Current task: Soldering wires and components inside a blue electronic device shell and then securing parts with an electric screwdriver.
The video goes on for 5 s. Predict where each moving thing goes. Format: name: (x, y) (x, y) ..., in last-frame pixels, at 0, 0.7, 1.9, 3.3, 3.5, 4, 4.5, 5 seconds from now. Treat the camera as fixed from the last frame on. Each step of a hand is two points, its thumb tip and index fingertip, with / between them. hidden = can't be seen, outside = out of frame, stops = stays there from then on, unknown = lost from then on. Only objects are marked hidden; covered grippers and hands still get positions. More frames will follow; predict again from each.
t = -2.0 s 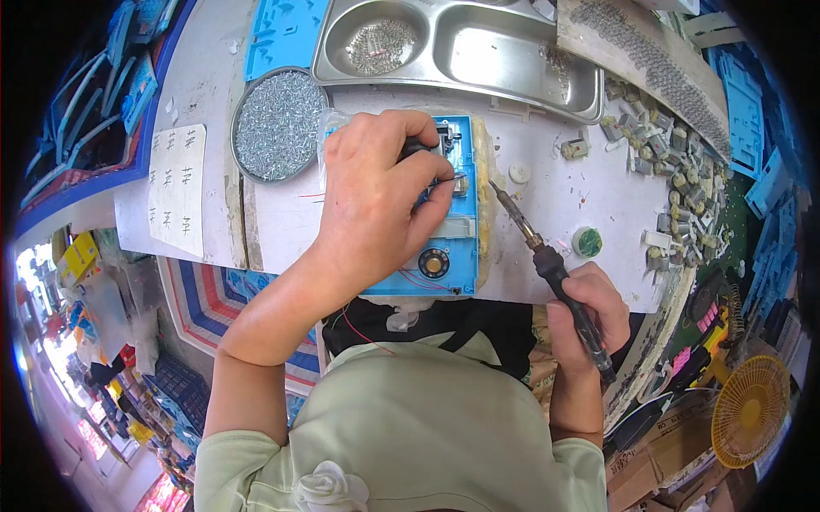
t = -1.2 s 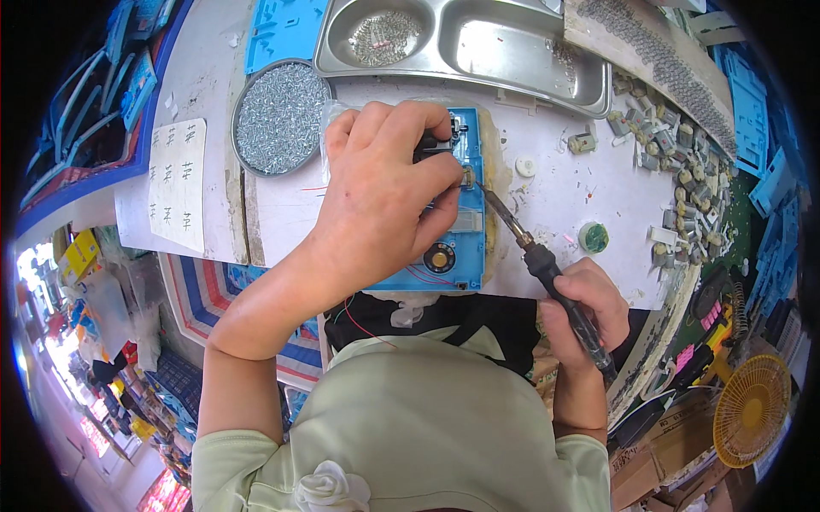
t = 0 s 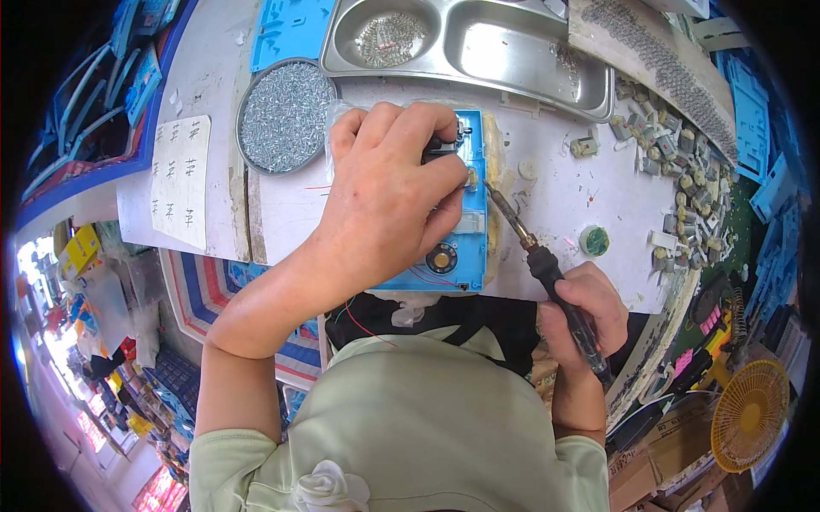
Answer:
black-handled soldering iron: (545, 266) (549, 273) (530, 225) (440, 86) (453, 81) (560, 180) (497, 234) (501, 234)
left hand: (442, 194)/(448, 185) (441, 195)/(450, 182) (401, 161)/(394, 155) (413, 177)/(411, 172) (407, 176)/(405, 171) (410, 170)/(400, 167) (403, 167)/(393, 164) (404, 166)/(393, 165)
right hand: (536, 300)/(561, 282) (541, 305)/(566, 289) (520, 278)/(556, 243) (430, 167)/(442, 107) (436, 167)/(448, 107) (543, 232)/(583, 207) (499, 262)/(509, 244) (507, 259)/(503, 251)

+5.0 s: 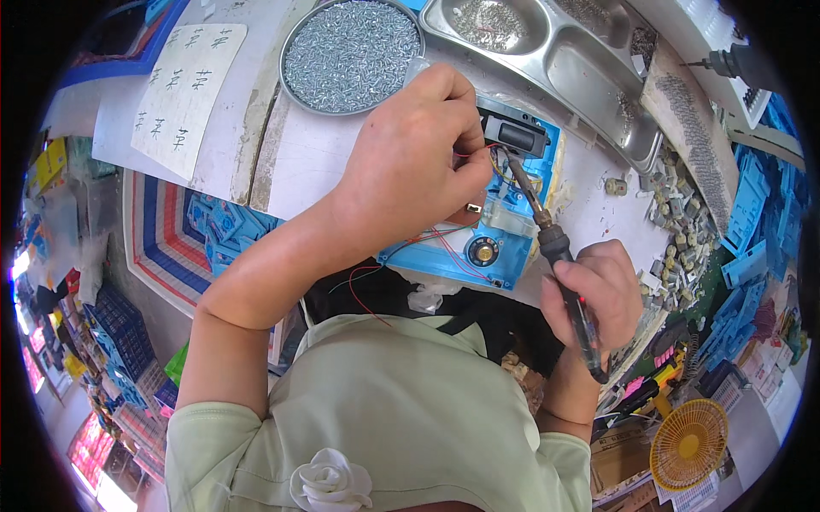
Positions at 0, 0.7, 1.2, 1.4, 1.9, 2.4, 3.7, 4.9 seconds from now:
black-handled soldering iron: (555, 246) (555, 232) (558, 234) (565, 242) (581, 258) (631, 262) (556, 302) (581, 315)
left hand: (472, 150)/(461, 146) (473, 151)/(462, 148) (475, 147)/(464, 144) (474, 146)/(464, 143) (470, 148)/(462, 144) (501, 212)/(508, 203) (470, 237)/(485, 226) (467, 235)/(483, 226)
right hand: (546, 267)/(562, 263) (551, 257)/(567, 244) (551, 260)/(574, 247) (555, 270)/(580, 253) (570, 284)/(598, 272) (609, 312)/(642, 274) (556, 325)/(565, 307) (578, 344)/(592, 320)

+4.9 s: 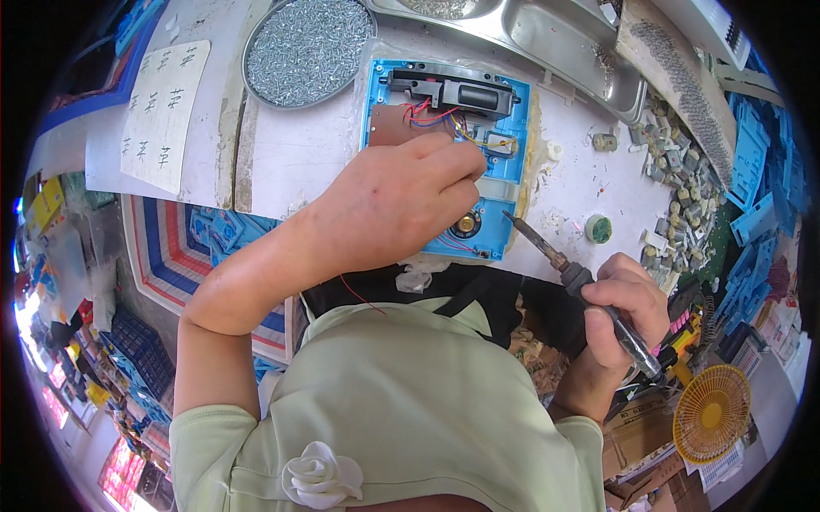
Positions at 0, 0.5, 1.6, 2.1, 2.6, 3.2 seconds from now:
black-handled soldering iron: (578, 280) (581, 276) (548, 272) (543, 269) (703, 357) (698, 373)
left hand: (448, 209)/(462, 196) (447, 213)/(467, 203) (432, 222)/(463, 202) (431, 226)/(464, 204) (427, 213)/(451, 196) (418, 207)/(454, 198)
right hand: (579, 312)/(592, 285) (581, 306)/(595, 281) (549, 299)/(560, 278) (548, 293)/(558, 272) (708, 380)/(707, 370) (706, 374)/(704, 369)

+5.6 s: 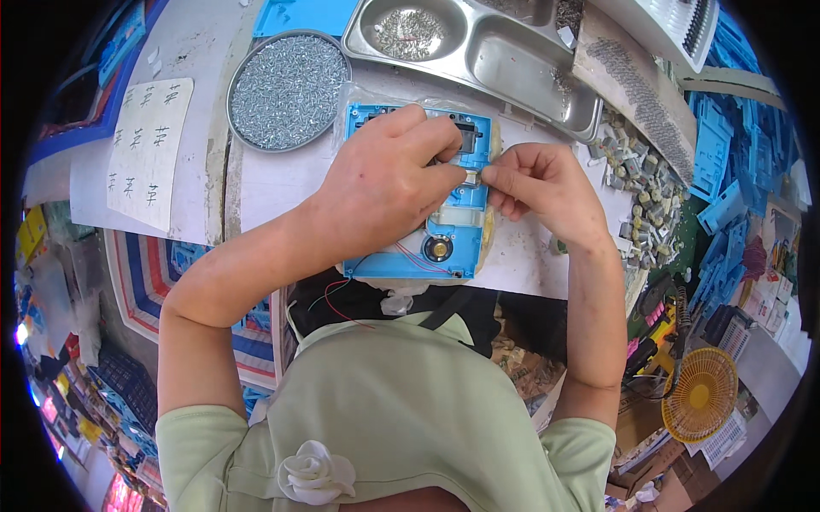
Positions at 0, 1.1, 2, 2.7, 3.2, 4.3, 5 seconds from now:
blue plastic back cover: hidden hidden (555, 126) (465, 193) (421, 189) (415, 190) (414, 193)
left hand: (441, 187)/(459, 173) (442, 167)/(458, 151) (437, 186)/(423, 119) (422, 216)/(393, 115) (378, 198)/(360, 123) (348, 277)/(365, 189) (290, 106)/(284, 105)
right hand: (481, 171)/(490, 187) (713, 203)/(718, 192) (617, 209)/(630, 155) (519, 243)/(539, 194) (466, 227)/(487, 166) (485, 241)/(468, 184) (312, 66)/(314, 62)

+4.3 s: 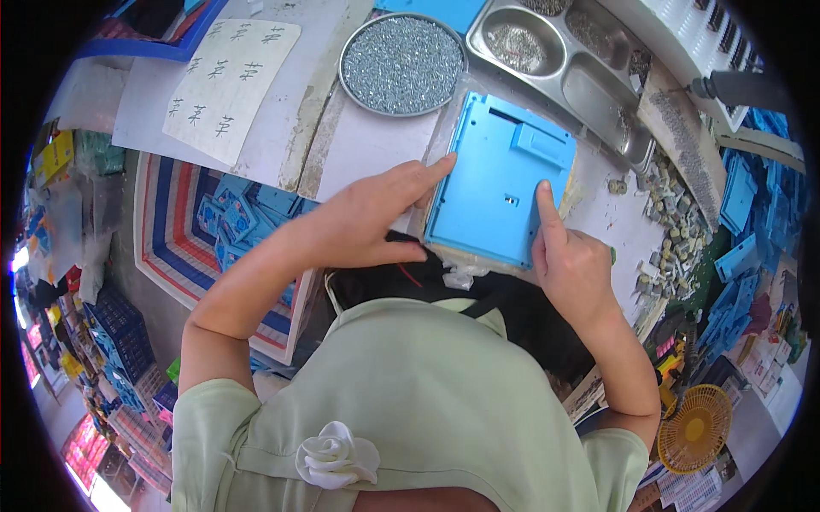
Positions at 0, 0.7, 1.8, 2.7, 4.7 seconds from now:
grey electric screwdriver: (750, 90) (750, 90) (750, 90) (750, 90) (692, 57)
left hand: (420, 249)/(459, 170) (400, 79)/(393, 77) (464, 128)/(452, 114) (414, 162)/(397, 166) (415, 85)/(401, 81)
right hand: (543, 241)/(543, 187) (420, 51)/(420, 48) (582, 148)/(587, 142) (570, 145)/(572, 132) unknown

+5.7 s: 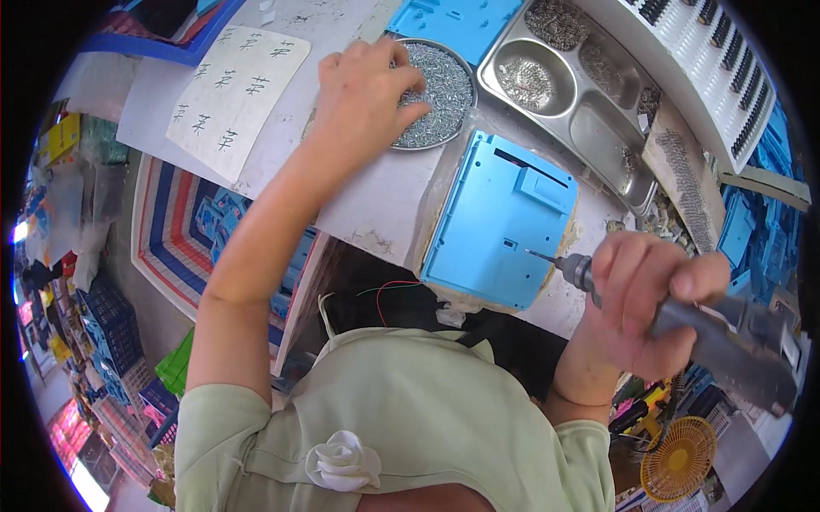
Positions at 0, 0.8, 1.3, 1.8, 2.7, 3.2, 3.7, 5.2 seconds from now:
grey electric screwdriver: (692, 330) (646, 405) (634, 394) (670, 339) (721, 293) (699, 263) (648, 114) (596, 252)
left hand: (434, 114)/(432, 96) (493, 245)/(482, 240) (490, 261)/(481, 257) (487, 268)/(487, 261) (498, 255)/(508, 246) (490, 225)/(492, 216) (413, 107)/(410, 97) (453, 207)/(453, 200)
right hand: (679, 387)/(688, 293) (561, 395)/(595, 359) (552, 362)/(583, 341) (563, 288)/(600, 282) (707, 354)/(716, 275) (673, 345)/(672, 247) (586, 97)/(590, 70) (581, 310)/(584, 184)

